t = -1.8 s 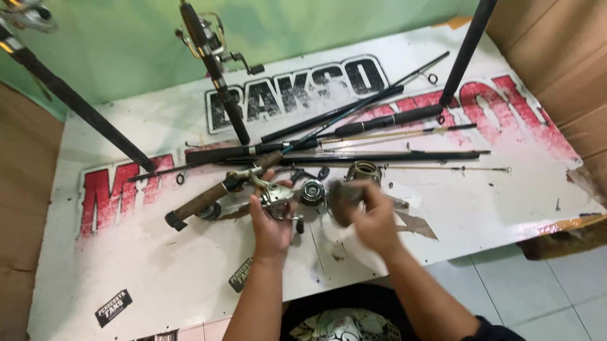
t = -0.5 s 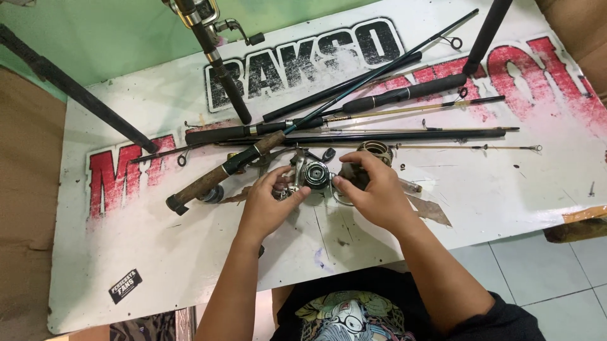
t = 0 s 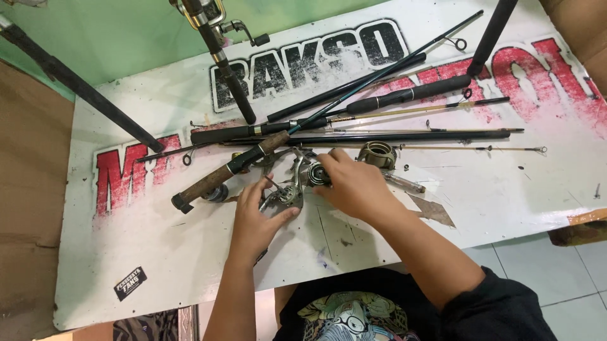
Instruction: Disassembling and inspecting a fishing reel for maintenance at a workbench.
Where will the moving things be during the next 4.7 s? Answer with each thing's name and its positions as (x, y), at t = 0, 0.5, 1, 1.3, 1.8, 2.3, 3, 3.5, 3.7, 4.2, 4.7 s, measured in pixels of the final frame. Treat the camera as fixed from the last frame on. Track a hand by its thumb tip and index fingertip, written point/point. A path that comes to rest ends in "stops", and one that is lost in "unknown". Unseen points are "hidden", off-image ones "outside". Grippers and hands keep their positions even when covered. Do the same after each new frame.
silver spinning reel body with crank: (286, 194) (285, 195) (268, 202) stops
dark reel spool with silver rim: (320, 174) (318, 174) (307, 187) (311, 168) (322, 177) (316, 180) (314, 182) (315, 182) (323, 184) (310, 191) (305, 197)
gray-brown piece of sandpaper: (348, 181) (337, 186) (326, 190) (342, 168) (343, 189) (328, 185) (322, 191) (327, 192) (348, 192) (336, 205) (336, 208)
left hand: (299, 212)/(269, 178) (274, 211)/(260, 192) (306, 202)/(292, 169) (294, 174)/(310, 144) (306, 177)/(329, 160) (300, 177)/(328, 161) (294, 179)/(330, 164) (305, 181)/(333, 161) (309, 186)/(325, 165) (309, 196)/(320, 167) (301, 201)/(310, 176)
right hand: (317, 190)/(322, 155) (324, 188)/(319, 153) (314, 205)/(299, 174) (331, 183)/(332, 154) (337, 192)/(332, 172) (330, 189)/(324, 179) (328, 199)/(320, 185) (325, 200)/(322, 189) (338, 191)/(334, 178) (326, 209)/(324, 197) (325, 209)/(320, 201)

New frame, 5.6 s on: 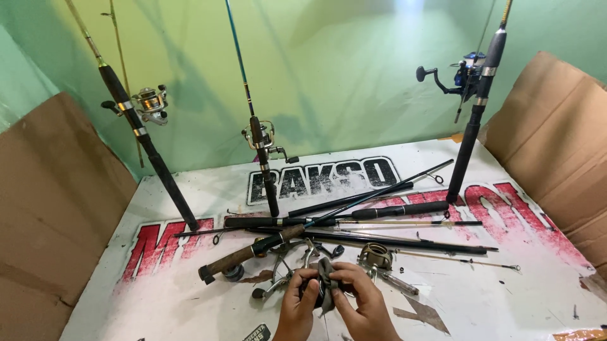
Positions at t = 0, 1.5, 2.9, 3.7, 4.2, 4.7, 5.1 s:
dark reel spool with silver rim: (313, 287) (311, 283) (315, 290) (315, 294) (309, 296) (314, 315) (315, 317)
gray-brown piece of sandpaper: (327, 282) (327, 284) (336, 288) (333, 298) (340, 295) (346, 327) (343, 326)
left hand: (314, 283)/(319, 276) (301, 273)/(310, 275) (305, 281)/(315, 281) (306, 283)/(316, 283) (297, 280)/(309, 281) (305, 299)/(316, 300) (304, 298)/(313, 297)
right hand: (333, 295)/(330, 280) (327, 296)/(328, 277) (330, 292)/(327, 283) (327, 303)/(323, 292) (349, 291)/(345, 292) (336, 315)/(322, 292) (331, 316)/(324, 302)

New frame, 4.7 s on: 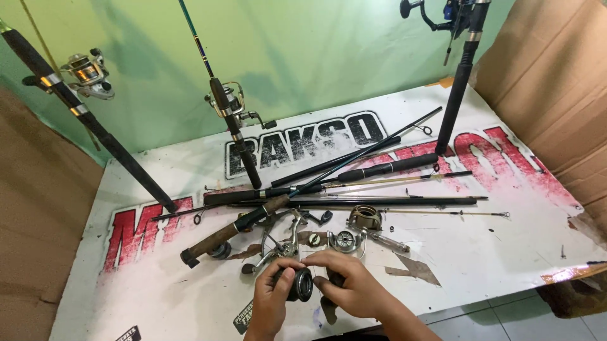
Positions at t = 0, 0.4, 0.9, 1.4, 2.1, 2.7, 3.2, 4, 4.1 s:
dark reel spool with silver rim: (300, 284) (301, 286) (285, 264) (283, 260) (306, 273) (306, 286) (299, 267) (298, 261) (301, 266)
gray-brown piece of sandpaper: (331, 296) (329, 294) (325, 289) (328, 289) (336, 285) (333, 289) (332, 280) (337, 283) (338, 284)
left hand: (290, 270)/(301, 269) (288, 269)/(297, 267) (261, 254)/(290, 256) (265, 258)/(286, 256) (316, 283)/(312, 258) (310, 294)/(311, 271) (291, 271)/(293, 251) (315, 267)/(301, 247) (317, 274)/(308, 252)
right hand: (321, 284)/(305, 264) (317, 285)/(308, 272) (316, 274)/(306, 266) (321, 271)/(314, 268) (324, 269)/(322, 268) (323, 271)/(325, 274) (317, 283)/(319, 281) (325, 273)/(324, 271) (326, 272)/(325, 268)

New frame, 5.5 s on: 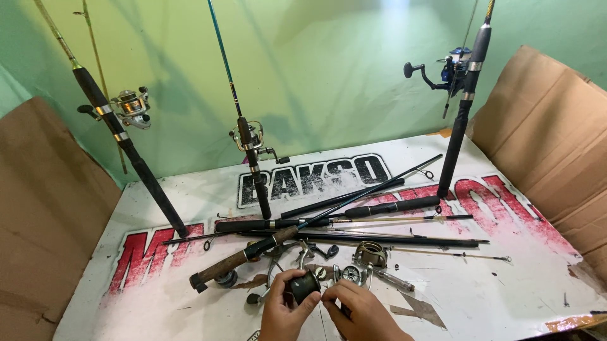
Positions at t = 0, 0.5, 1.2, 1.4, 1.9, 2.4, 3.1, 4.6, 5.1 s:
dark reel spool with silver rim: (303, 287) (310, 293) (314, 298) (304, 292) (305, 293) (303, 286) (302, 286) (299, 289) (297, 283)
gray-brown piece of sandpaper: (344, 311) (343, 312) (341, 289) (330, 294) (331, 293) (327, 294) (326, 295) (315, 294) (317, 297)
left hand: (319, 296)/(304, 275) (324, 305)/(315, 278) (323, 315)/(319, 287) (314, 306)/(308, 276) (318, 306)/(310, 278) (313, 300)/(306, 272) (302, 298)/(300, 272) (307, 303)/(307, 275) (303, 295)/(299, 270)
right hand: (328, 307)/(327, 306) (330, 304)/(327, 300) (345, 281)/(344, 271) (327, 305)/(322, 288) (326, 302)/(322, 290) (327, 305)/(324, 295) (330, 307)/(326, 296) (321, 300)/(316, 292) (319, 301)/(315, 291)

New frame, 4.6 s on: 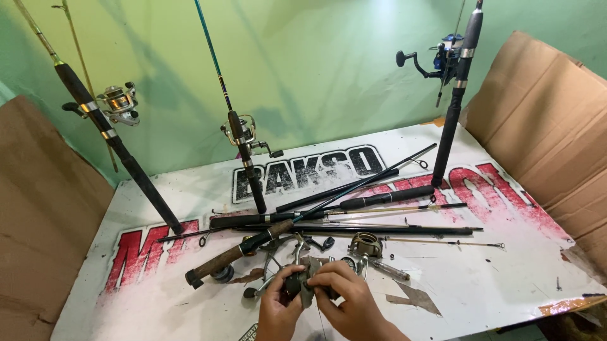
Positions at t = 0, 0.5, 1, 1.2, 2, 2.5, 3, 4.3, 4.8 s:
gray-brown piece of sandpaper: (311, 289) (313, 291) (318, 291) (320, 295) (330, 294) (328, 296) stops
left hand: (304, 297)/(303, 269) (299, 290)/(295, 264) (301, 291)/(298, 264) (301, 289)/(298, 265) (299, 297)/(297, 269) (297, 298)/(293, 269) stops

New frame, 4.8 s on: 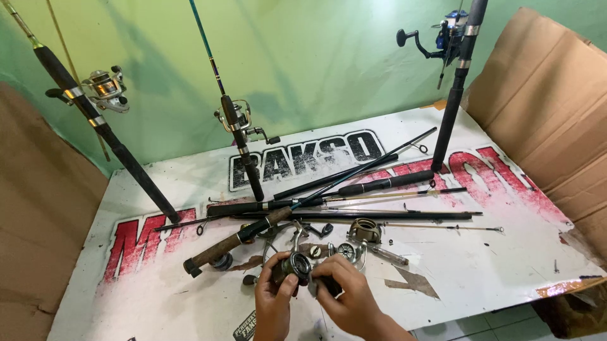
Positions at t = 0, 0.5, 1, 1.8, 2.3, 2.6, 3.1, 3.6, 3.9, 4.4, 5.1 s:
dark reel spool with silver rim: (291, 269) (292, 268) (289, 268) (291, 269) (300, 274) (298, 273) (297, 273) (298, 274) (304, 282) stops
gray-brown piece of sandpaper: (324, 285) (324, 286) (321, 284) (324, 283) (332, 277) (330, 281) (328, 283) (329, 281) (330, 272) stops
left hand: (293, 280)/(290, 255) (293, 279)/(289, 255) (290, 280)/(285, 254) (292, 281)/(289, 254) (299, 289)/(300, 261) (298, 287)/(297, 258) (295, 287)/(296, 258) (295, 288)/(296, 259) (304, 295)/(308, 266) stops
right hand: (318, 287)/(312, 278) (317, 288)/(312, 280) (313, 287)/(309, 278) (318, 285)/(313, 277) (327, 276)/(320, 268) (325, 274)/(322, 268) (322, 277)/(319, 272) (321, 276)/(318, 273) (321, 271)/(317, 268) stops

